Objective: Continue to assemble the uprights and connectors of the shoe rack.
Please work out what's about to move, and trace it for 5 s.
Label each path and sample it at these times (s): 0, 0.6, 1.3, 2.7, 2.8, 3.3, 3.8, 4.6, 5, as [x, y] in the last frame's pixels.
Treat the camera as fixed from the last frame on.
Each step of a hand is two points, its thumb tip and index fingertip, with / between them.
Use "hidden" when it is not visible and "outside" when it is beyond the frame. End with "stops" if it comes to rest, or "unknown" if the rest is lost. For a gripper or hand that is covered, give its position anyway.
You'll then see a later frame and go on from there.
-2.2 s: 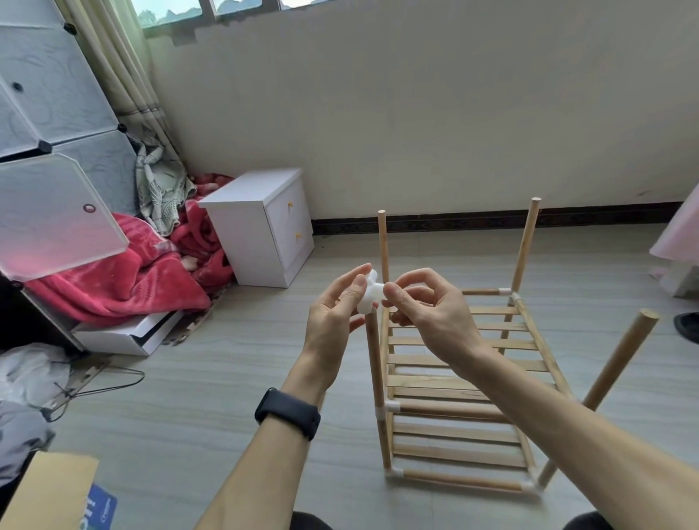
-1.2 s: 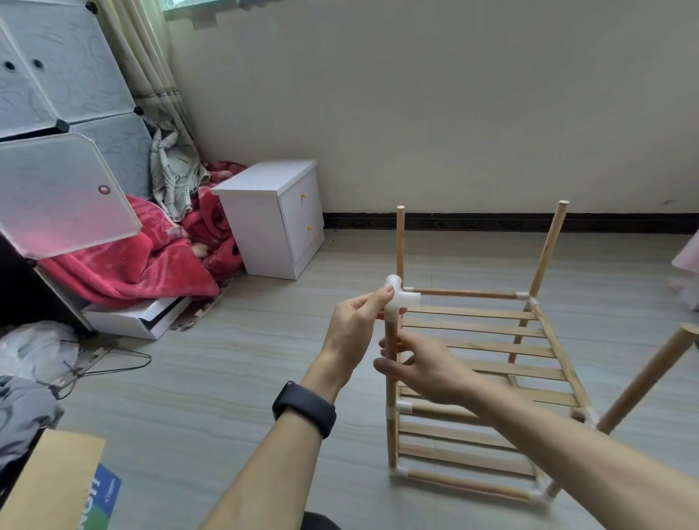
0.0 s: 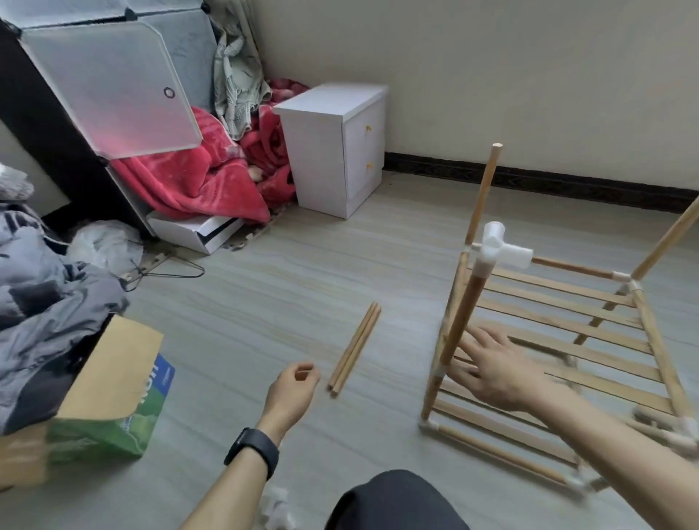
white plastic corner connector: hidden hidden [463, 357] outside outside outside outside outside outside
left hand: [317, 369]/[315, 367] [285, 503]/[289, 494] [459, 332]/[457, 358] outside outside outside [619, 415]/[609, 377] [617, 419]/[603, 378] [612, 416]/[600, 378]
right hand: [443, 364]/[446, 327] [438, 382]/[445, 335] [485, 351]/[477, 339] outside outside outside outside outside outside

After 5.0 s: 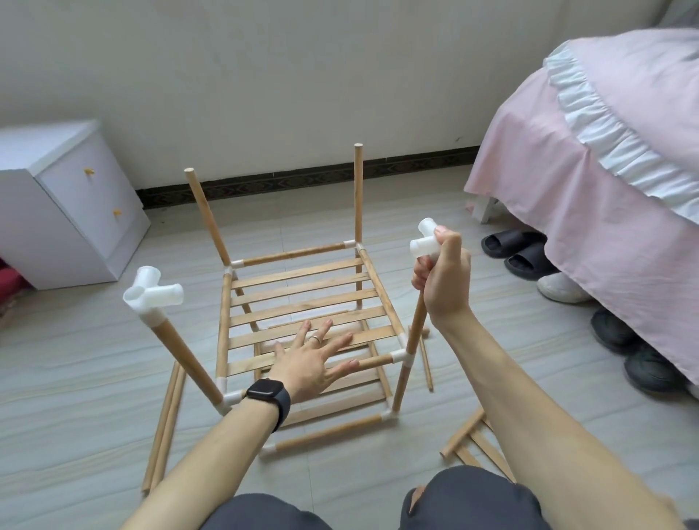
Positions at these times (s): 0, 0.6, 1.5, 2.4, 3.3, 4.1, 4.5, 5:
wooden slatted shoe rack: [309, 337] [309, 337] [309, 337] [309, 337] [305, 338] [277, 347] [278, 342] [281, 342]
white plastic corner connector: [426, 240] [70, 294] stops
white plastic corner connector: hidden hidden hidden [308, 345] [392, 355] [326, 343] [306, 355] [348, 245]
left hand: [357, 362]/[351, 333] [234, 441]/[247, 419] outside [294, 334]/[295, 319] [197, 355]/[196, 371] [172, 354]/[168, 372] [162, 366]/[148, 370] [299, 376]/[292, 338]
right hand: [435, 231]/[419, 252] [271, 390]/[285, 358] [206, 408]/[215, 379] [307, 352]/[310, 325] [386, 350]/[395, 328] [321, 344]/[324, 333] [299, 361]/[300, 339] [342, 268]/[352, 225]

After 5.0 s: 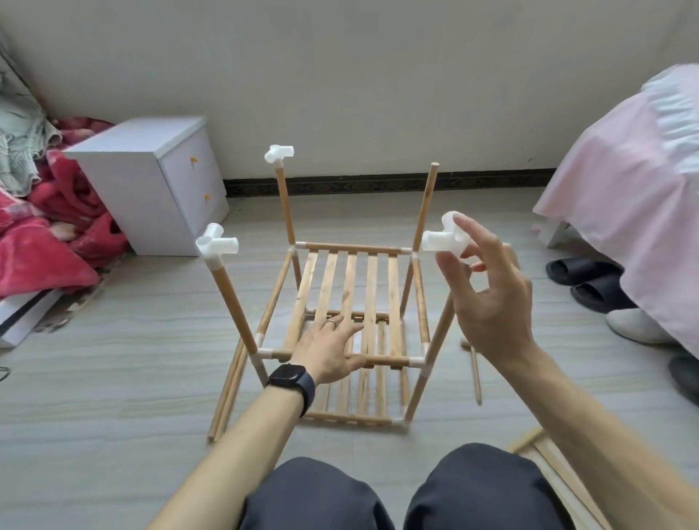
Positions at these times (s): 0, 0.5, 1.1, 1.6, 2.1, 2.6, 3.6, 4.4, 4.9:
wooden slatted shoe rack: [347, 328] [347, 328] [347, 328] [347, 328] [347, 328] [347, 328] [347, 328] [353, 328] [330, 320]
white plastic corner connector: [448, 237] [460, 251] [444, 251] [219, 247] stops
white plastic corner connector: outside outside outside outside outside outside [310, 336] [432, 364] [352, 378]
left hand: [368, 355]/[363, 321] [369, 365]/[366, 329] [368, 366]/[366, 330] [357, 359]/[357, 333] [247, 436]/[257, 402] outside/[156, 516] [309, 333]/[312, 325] [468, 292]/[465, 296] [344, 302]/[342, 300]
right hand: [444, 255]/[458, 218] [461, 265]/[479, 234] [459, 265]/[478, 241] [455, 321]/[487, 289] [316, 368]/[315, 343] [292, 373]/[279, 343] [319, 328]/[316, 318] [433, 351]/[432, 327] [342, 363]/[334, 348]

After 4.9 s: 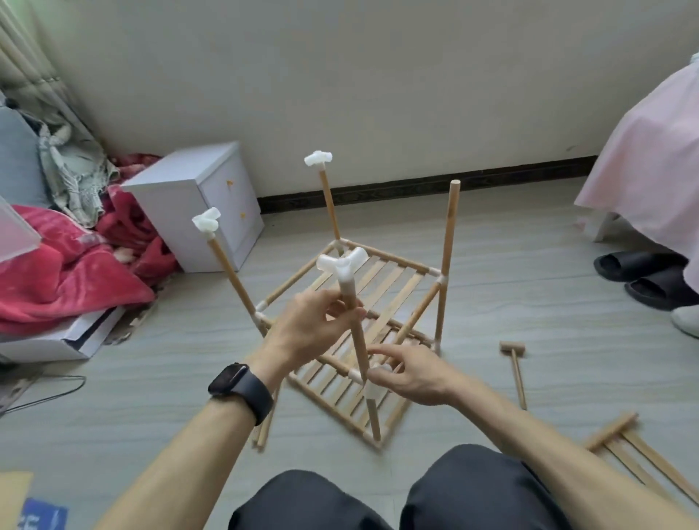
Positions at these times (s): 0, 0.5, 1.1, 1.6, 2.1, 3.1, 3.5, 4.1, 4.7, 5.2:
wooden slatted shoe rack: [355, 328] [332, 327] [368, 329] [383, 317] stops
white plastic corner connector: [375, 385] [361, 348] [421, 323] [496, 254] [489, 237] [484, 245] [476, 234] [484, 236] [479, 237] [479, 237]
left hand: [364, 311]/[362, 308] [259, 333]/[262, 338] [293, 339]/[273, 330] [380, 343]/[370, 311] [395, 356]/[388, 332] stops
right hand: [366, 370]/[358, 355] [368, 337]/[367, 341] [435, 313]/[419, 316] [508, 247]/[495, 238] [500, 228]/[486, 242] [515, 234]/[466, 250] [479, 237]/[460, 256] [485, 241]/[473, 268] [483, 236]/[466, 269] [475, 232]/[466, 275]

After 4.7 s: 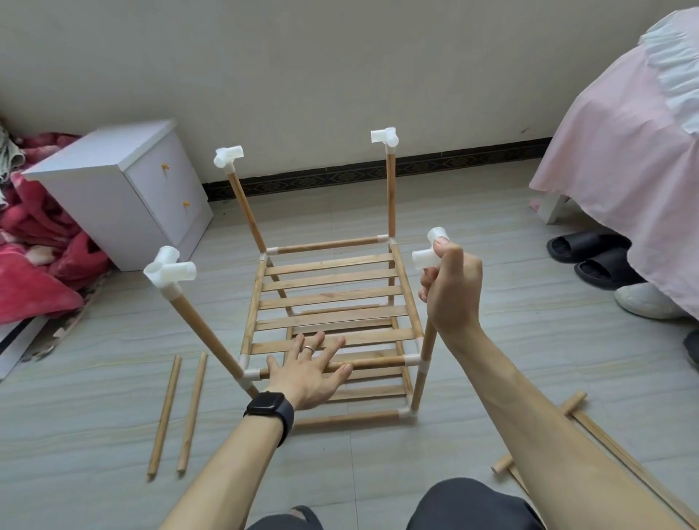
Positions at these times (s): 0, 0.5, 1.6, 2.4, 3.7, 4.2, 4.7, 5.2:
white plastic corner connector: [431, 250] [434, 249] [477, 228] hidden hidden [474, 231] stops
wooden rod: [192, 413] [192, 413] [192, 413] [192, 413] [180, 322] [347, 168] [398, 229] [387, 225]
left hand: [349, 364]/[343, 335] [349, 367]/[343, 338] [222, 227]/[243, 237] [221, 398]/[199, 388] [188, 375]/[180, 363] [199, 211]/[225, 167] [218, 217]/[234, 215] [216, 220]/[232, 219]
right hand: [439, 240]/[421, 278] [431, 234]/[421, 284] [489, 215]/[472, 240] [329, 372]/[347, 339] [270, 359]/[298, 316] [340, 139]/[324, 175] [391, 209]/[371, 231] [380, 207]/[355, 228]

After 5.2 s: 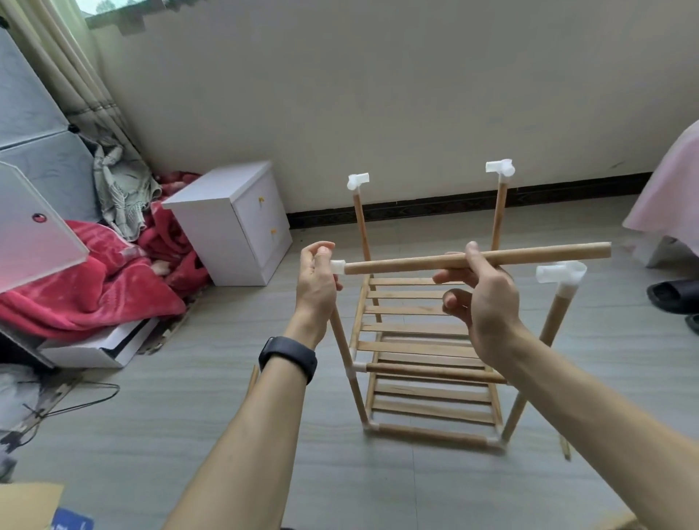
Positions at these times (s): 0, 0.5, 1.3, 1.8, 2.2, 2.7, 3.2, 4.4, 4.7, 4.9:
wooden rod: [475, 259] [461, 265] [449, 258] [436, 260] [446, 259] [448, 267] [466, 267] stops
left hand: [321, 247]/[333, 247] [322, 247]/[333, 246] [475, 259]/[465, 220] [568, 269]/[562, 236] [579, 278]/[555, 246] [567, 277]/[533, 274] [483, 239]/[477, 221] [343, 256]/[353, 272] [344, 255]/[358, 269] [349, 259]/[364, 271]
right hand: [471, 242]/[445, 260] [456, 249]/[433, 267] [574, 233]/[575, 236] [581, 247]/[536, 267] [590, 253]/[554, 282] [591, 254]/[559, 267] [596, 254]/[563, 273] [575, 239]/[567, 262] [579, 234]/[571, 259] [515, 238]/[588, 260]

